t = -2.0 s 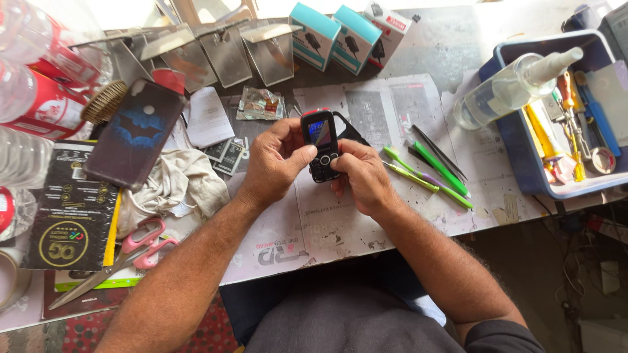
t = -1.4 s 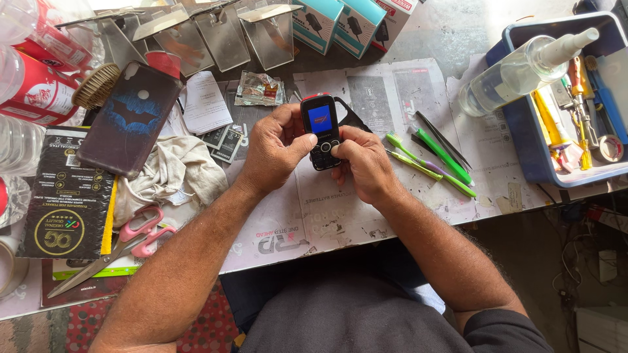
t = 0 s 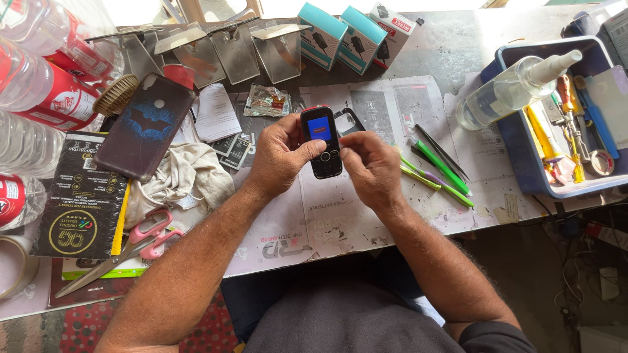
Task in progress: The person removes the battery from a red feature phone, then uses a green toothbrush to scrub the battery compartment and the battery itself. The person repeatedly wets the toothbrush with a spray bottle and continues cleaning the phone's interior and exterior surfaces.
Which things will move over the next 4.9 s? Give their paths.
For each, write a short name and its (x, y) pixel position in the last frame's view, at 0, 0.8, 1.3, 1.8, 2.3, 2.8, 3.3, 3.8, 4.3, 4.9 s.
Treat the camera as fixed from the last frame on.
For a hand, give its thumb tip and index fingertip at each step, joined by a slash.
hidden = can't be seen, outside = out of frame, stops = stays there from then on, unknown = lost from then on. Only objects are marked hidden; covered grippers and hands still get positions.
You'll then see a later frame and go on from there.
red phone battery: hidden hidden hidden hidden hidden hidden (313, 158) (314, 166) (316, 170) (362, 152)
left hand: (323, 146)/(323, 126) (325, 145)/(323, 122) (325, 145)/(323, 123) (325, 146)/(323, 126) (325, 146)/(323, 124) (325, 145)/(324, 121) (298, 124)/(335, 131) (308, 133)/(334, 152) (312, 134)/(330, 159) (292, 112)/(328, 132)
right hand: (345, 149)/(342, 141) (332, 163)/(331, 153) (333, 163)/(331, 153) (332, 163)/(330, 153) (331, 163)/(329, 151) (330, 162)/(329, 151) (316, 180)/(322, 149) (323, 177)/(324, 151) (312, 174)/(332, 163) (354, 133)/(349, 127)

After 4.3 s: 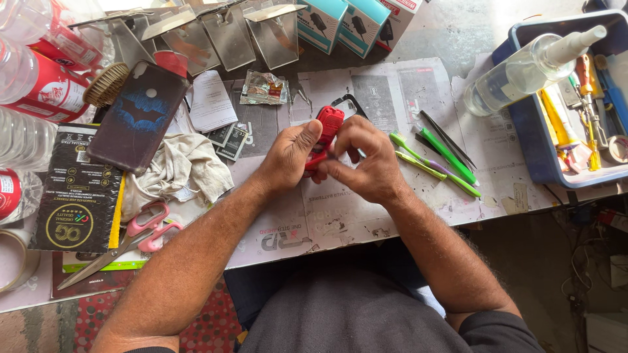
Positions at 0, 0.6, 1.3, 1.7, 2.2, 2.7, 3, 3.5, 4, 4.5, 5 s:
red and black feature phone: (322, 140) (311, 132) (308, 132) (308, 140) (323, 157) stops
red phone battery: (317, 160) (365, 141) (363, 134) (370, 131) stops
green and purple toothbrush: (435, 167) (435, 167) (435, 167) (435, 167) (431, 170) (432, 157) (439, 155) (469, 155) (371, 170) stops
green utility knife: (447, 155) (447, 155) (447, 155) (447, 155) (447, 155) (447, 155) (447, 155) (447, 155) (449, 145) (455, 140) (447, 134)
black tweezers: (447, 139) (447, 139) (447, 139) (447, 139) (447, 139) (447, 139) (447, 139) (447, 139) (447, 129) (452, 127) hidden
left hand: (312, 122)/(331, 148) (292, 99)/(329, 119) (294, 101)/(328, 120) (309, 116)/(324, 125) (324, 138)/(321, 125) (326, 143)/(315, 124) stops
right hand: (313, 164)/(333, 152) (357, 121)/(351, 115) (358, 116)/(368, 109) (333, 180)/(342, 179) (432, 165)/(444, 156) (433, 156)/(433, 154) (430, 157)/(440, 149) (450, 156)/(460, 141) (439, 152)/(445, 148) (453, 143)/(444, 125) (453, 155)/(454, 124)

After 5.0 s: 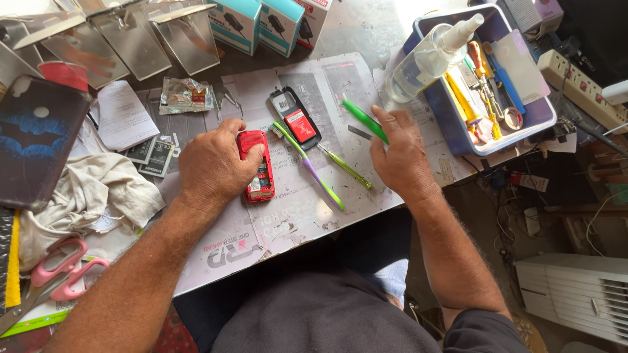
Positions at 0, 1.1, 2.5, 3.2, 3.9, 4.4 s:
red and black feature phone: (256, 166) (255, 170) (224, 145) stops
red phone battery: (300, 126) (295, 130) (271, 160) (285, 169) (283, 189) (283, 189)
green and purple toothbrush: (308, 166) (308, 166) (308, 166) (331, 138) (408, 120) (411, 108)
left hand: (260, 148)/(243, 131) (258, 150)/(241, 134) (279, 174)/(280, 156) (278, 169)/(273, 175) (358, 105)/(365, 82) (444, 53)/(442, 43)
right hand: (380, 139)/(375, 110) (301, 132)/(288, 113) (275, 147)/(268, 151) (333, 150)/(343, 145) (405, 129)/(424, 110) (408, 122)/(427, 100)

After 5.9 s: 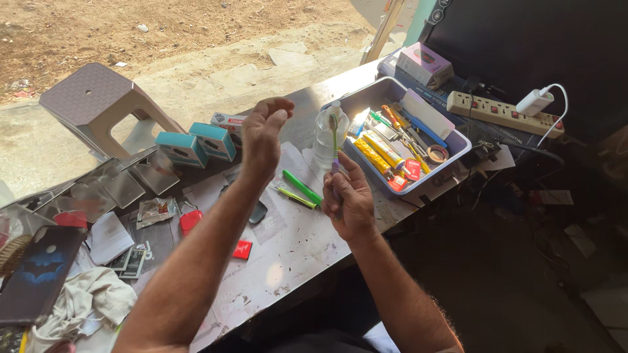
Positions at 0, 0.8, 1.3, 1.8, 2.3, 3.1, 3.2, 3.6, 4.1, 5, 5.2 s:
red phone battery: (241, 250) (263, 253) (240, 251) (231, 258) hidden hidden hidden hidden hidden (226, 255) (227, 256)
green and purple toothbrush: (335, 165) (312, 262) (299, 252) (260, 246) (250, 249) (253, 256) (254, 251) (256, 247) (249, 251) (284, 239) (282, 240)
left hand: (286, 112)/(294, 104) (260, 249)/(266, 235) (249, 259)/(252, 250) (243, 255)/(247, 249) (244, 252)/(246, 246) (244, 255)/(244, 248) (243, 256)/(242, 250) (244, 255)/(246, 252) (243, 256)/(245, 253) (240, 262)/(249, 251) (242, 263)/(251, 251)
right hand: (339, 175)/(339, 153) (320, 266)/(309, 251) (303, 261)/(292, 244) (272, 247)/(260, 236) (264, 247)/(253, 238) (268, 252)/(258, 244) (267, 253)/(257, 245) (265, 252)/(257, 244) (263, 249)/(251, 242) (286, 244)/(280, 236) (284, 244)/(279, 236)

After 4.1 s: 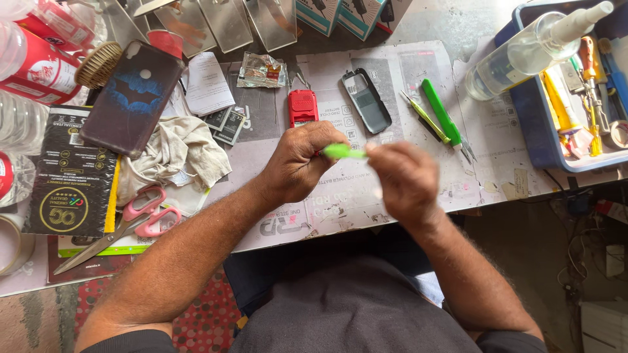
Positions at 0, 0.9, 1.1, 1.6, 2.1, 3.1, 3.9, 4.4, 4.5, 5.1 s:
red phone battery: hidden (325, 145) (325, 146) (325, 147) (317, 135) (329, 130) (320, 160) hidden hidden hidden
green and purple toothbrush: (365, 155) (388, 154) (385, 154) (384, 153) (384, 153) (387, 152) (480, 141) (497, 99) (504, 98) (512, 98)
left hand: (342, 154)/(348, 151) (329, 156)/(347, 150) (330, 159)/(349, 150) (333, 160)/(351, 151) (302, 108)/(336, 117) (333, 139)/(342, 124) (356, 149)/(334, 155) outside/(545, 1) outside/(537, 8) (553, 17)/(537, 29)
right hand: (368, 156)/(366, 143) (378, 157)/(378, 145) (376, 156)/(376, 145) (374, 156)/(375, 145) (376, 156)/(376, 145) (379, 154)/(379, 144) (462, 133)/(489, 116) (489, 96)/(527, 67) (498, 94)/(532, 67) (508, 94)/(539, 65)

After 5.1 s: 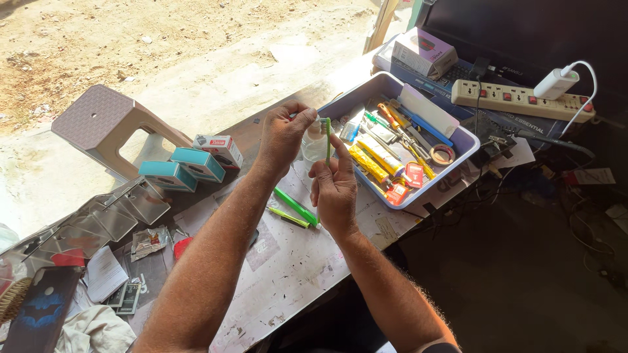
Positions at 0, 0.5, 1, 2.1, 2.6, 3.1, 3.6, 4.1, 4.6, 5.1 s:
red phone battery: hidden (267, 157) (245, 249) (235, 261) (236, 264) (237, 269) (238, 263) (237, 269) stops
green and purple toothbrush: (328, 162) (328, 182) (282, 242) (285, 270) (261, 248) (257, 260) (264, 248) (254, 258) (257, 255) (254, 261)
left hand: (313, 111)/(316, 118) (285, 150)/(287, 146) (265, 242)/(254, 248) (256, 255)/(243, 271) (256, 255)/(243, 265) stops
right hand: (320, 163)/(331, 135) (328, 178)/(332, 146) (287, 258)/(267, 236) (286, 267)/(270, 250) (273, 261)/(245, 249) (270, 261)/(244, 248) (273, 255)/(250, 239) (269, 261)/(238, 249) stops

